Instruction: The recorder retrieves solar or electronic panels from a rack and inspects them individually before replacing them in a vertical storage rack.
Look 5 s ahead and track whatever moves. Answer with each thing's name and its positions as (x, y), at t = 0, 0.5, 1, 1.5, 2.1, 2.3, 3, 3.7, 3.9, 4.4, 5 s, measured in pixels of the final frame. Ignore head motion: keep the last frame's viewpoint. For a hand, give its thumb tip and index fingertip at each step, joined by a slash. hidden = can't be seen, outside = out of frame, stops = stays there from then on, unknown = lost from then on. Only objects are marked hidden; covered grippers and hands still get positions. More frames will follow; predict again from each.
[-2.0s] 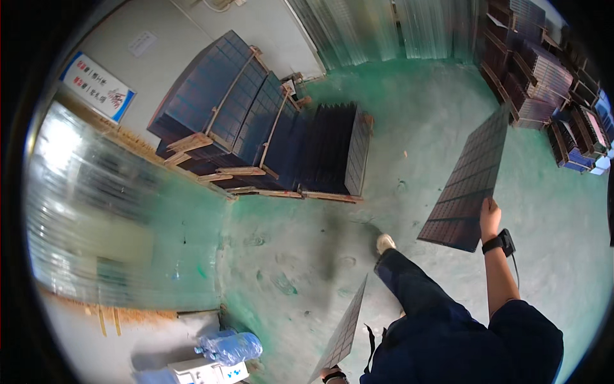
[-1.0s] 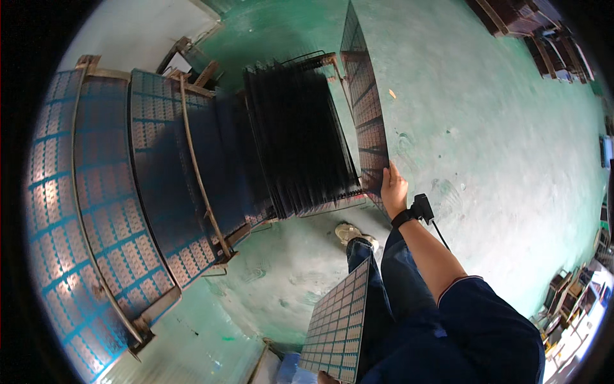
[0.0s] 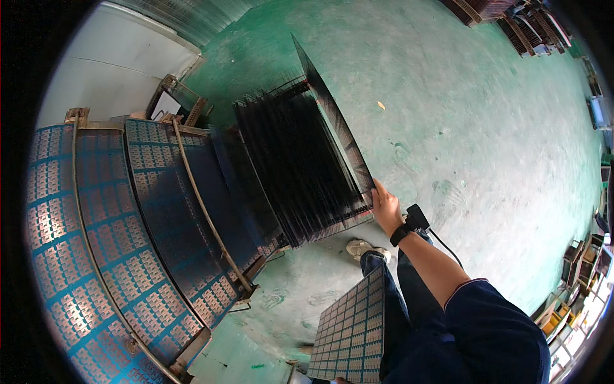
blue and copper circuit panel: (336, 120) (333, 122) (333, 124) (335, 134) (336, 146) (336, 146) (336, 146) (336, 146) (336, 146) hidden hidden
blue and copper circuit panel: (351, 331) (351, 330) (350, 331) (352, 327) (357, 321) (375, 319) (485, 82) (366, 107) (361, 108) (338, 121) (326, 119)
left hand: (314, 359)/(309, 356) (295, 358)/(292, 356) (238, 365)/(236, 363) (203, 369)/(202, 367) (228, 379)/(225, 375) (304, 379)/(296, 374) (387, 317)/(385, 308) (339, 327)/(341, 320) (335, 326)/(338, 321) (332, 324)/(337, 321) (324, 327)/(329, 323)
right hand: (373, 192)/(373, 180) (368, 188)/(366, 175) (365, 185)/(364, 172) (364, 190)/(365, 175) (386, 263)/(387, 275) (411, 263)/(414, 272) (528, 159)/(522, 152) (394, 175)/(395, 161) (388, 174)/(389, 160) (364, 171)/(362, 155) (358, 174)/(356, 157)

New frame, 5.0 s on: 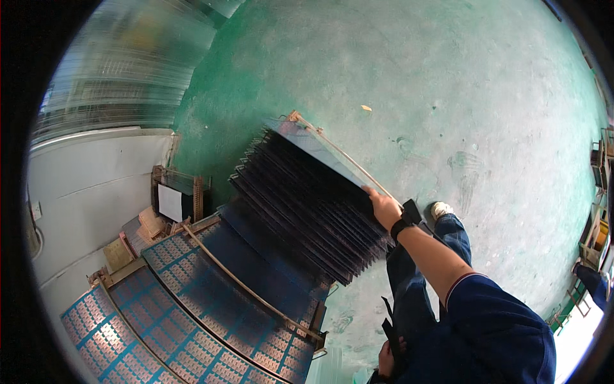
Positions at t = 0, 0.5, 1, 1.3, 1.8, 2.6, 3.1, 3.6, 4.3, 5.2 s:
blue and copper circuit panel: (321, 158) (317, 155) (322, 144) (339, 148) (349, 170) hidden hidden hidden hidden hidden
left hand: (395, 343)/(398, 337) (408, 338)/(412, 334) (411, 325)/(415, 322) (412, 330)/(416, 322) (400, 314)/(402, 310) (530, 192)/(525, 193) (552, 130)/(546, 130) (591, 154)/(587, 154) (605, 161)/(601, 159) unknown
right hand: (375, 200)/(366, 186) (344, 180)/(338, 163) (350, 162)/(344, 151) (355, 156)/(351, 146) (414, 216)/(412, 209) (538, 255)/(537, 248) (545, 249)/(543, 243) (557, 232)/(552, 231) (593, 215)/(590, 214) (612, 216)/(611, 214)

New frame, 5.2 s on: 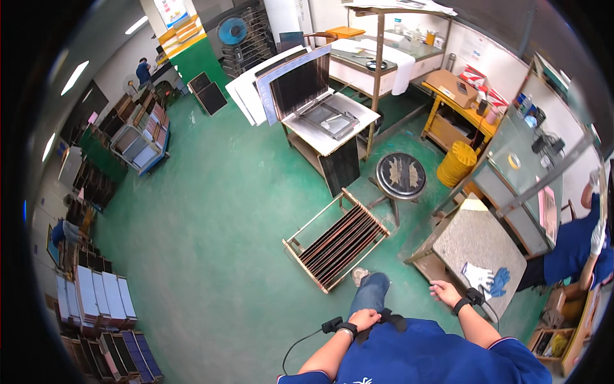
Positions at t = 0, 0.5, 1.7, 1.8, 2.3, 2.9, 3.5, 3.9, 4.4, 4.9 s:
glossy black copper-edged panel: (343, 231) (343, 231) (343, 231) (343, 231) (328, 237) (320, 189) (339, 182) (343, 186) (347, 188) (341, 200)
left hand: (380, 317)/(377, 321) (369, 276)/(374, 280) (386, 242)/(382, 244) (387, 245)/(382, 247) (392, 231)/(387, 233) (383, 214)/(376, 218) (390, 200)/(379, 206) (396, 206)/(385, 213) (398, 208)/(386, 215) (397, 212)/(385, 218)
right hand: (434, 289)/(430, 285) (429, 239)/(424, 239) (337, 211)/(333, 215) (344, 218)/(337, 222) (344, 222)/(336, 226) (322, 152)/(313, 162) (333, 143)/(321, 154) (333, 148)/(323, 158) (333, 152)/(324, 162) unknown

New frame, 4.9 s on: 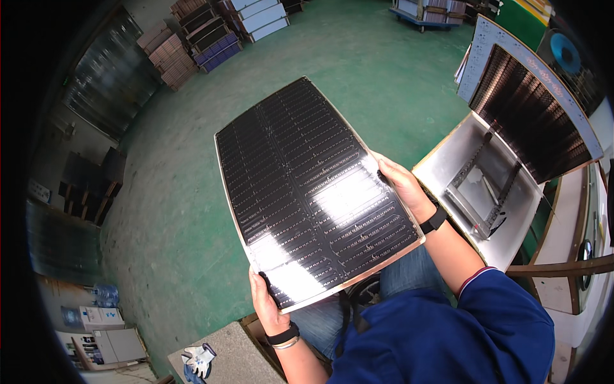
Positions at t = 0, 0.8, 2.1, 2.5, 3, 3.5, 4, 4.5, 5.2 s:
glossy black copper-edged panel: (314, 192) (311, 179) (303, 206) (298, 201) (302, 206) (284, 173) (302, 201) (300, 203) (297, 209)
left hand: (252, 274)/(259, 256) (261, 277)/(272, 255) (238, 253)/(247, 235) (248, 254)/(248, 244) (237, 258)/(243, 245) (254, 280)/(250, 262) (241, 277)/(242, 261) (239, 277)/(239, 262) (237, 284)/(234, 270)

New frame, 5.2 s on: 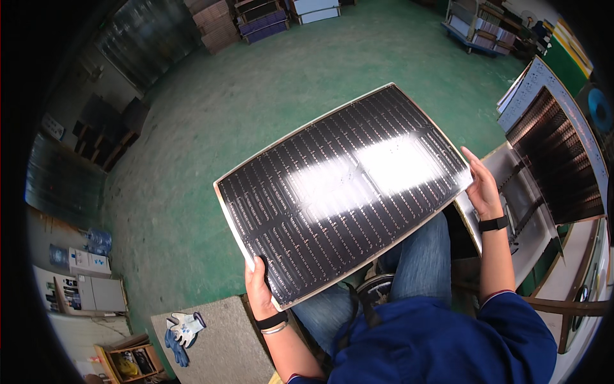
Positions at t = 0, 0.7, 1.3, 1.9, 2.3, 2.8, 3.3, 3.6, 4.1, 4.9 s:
glossy black copper-edged panel: (341, 192) (357, 195) (357, 191) (373, 213) (377, 213) (380, 202) (358, 146) (354, 165) (349, 166) (353, 157)
left hand: (256, 257)/(254, 242) (251, 272)/(247, 252) (240, 267)/(235, 255) (266, 262)/(253, 246) (265, 262)/(255, 246) (269, 252)/(279, 240) (296, 255)/(297, 235) (286, 240)/(287, 217) (305, 242)/(291, 218) (313, 246)/(301, 222)
right hand: (473, 159)/(462, 148) (479, 163)/(464, 157) (476, 161)/(475, 151) (479, 146)/(465, 138) (480, 148)/(464, 139) (476, 145)/(460, 138) (432, 183)/(419, 170) (446, 199)/(429, 183) (447, 213)/(432, 196) (447, 217)/(432, 201)

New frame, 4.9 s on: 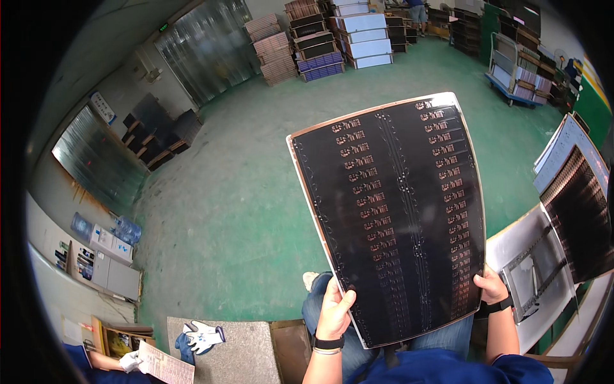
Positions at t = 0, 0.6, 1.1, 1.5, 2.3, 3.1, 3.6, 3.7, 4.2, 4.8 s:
glossy black copper-edged panel: (401, 216) (424, 196) (394, 218) (388, 238) hidden hidden hidden hidden hidden hidden
glossy black copper-edged panel: hidden (379, 250) (379, 250) (379, 250) (398, 245) (403, 254) (403, 256) (404, 253) (393, 233) (394, 210)
left hand: (354, 291)/(346, 268) (354, 271)/(354, 265) (386, 266)/(384, 259) (393, 269)/(385, 262) (349, 272)/(350, 277) (340, 285)/(343, 286) (340, 287)/(345, 281) (337, 285)/(346, 278) (332, 278)/(331, 269) (334, 275)/(327, 266)
right hand: (476, 277)/(465, 262) (452, 251)/(455, 237) (420, 251)/(420, 238) (409, 270)/(408, 258) (462, 220)/(446, 218) (476, 226)/(464, 217) (473, 227)/(462, 217) (474, 230)/(462, 218) (474, 243)/(462, 230) (477, 236)/(474, 224)

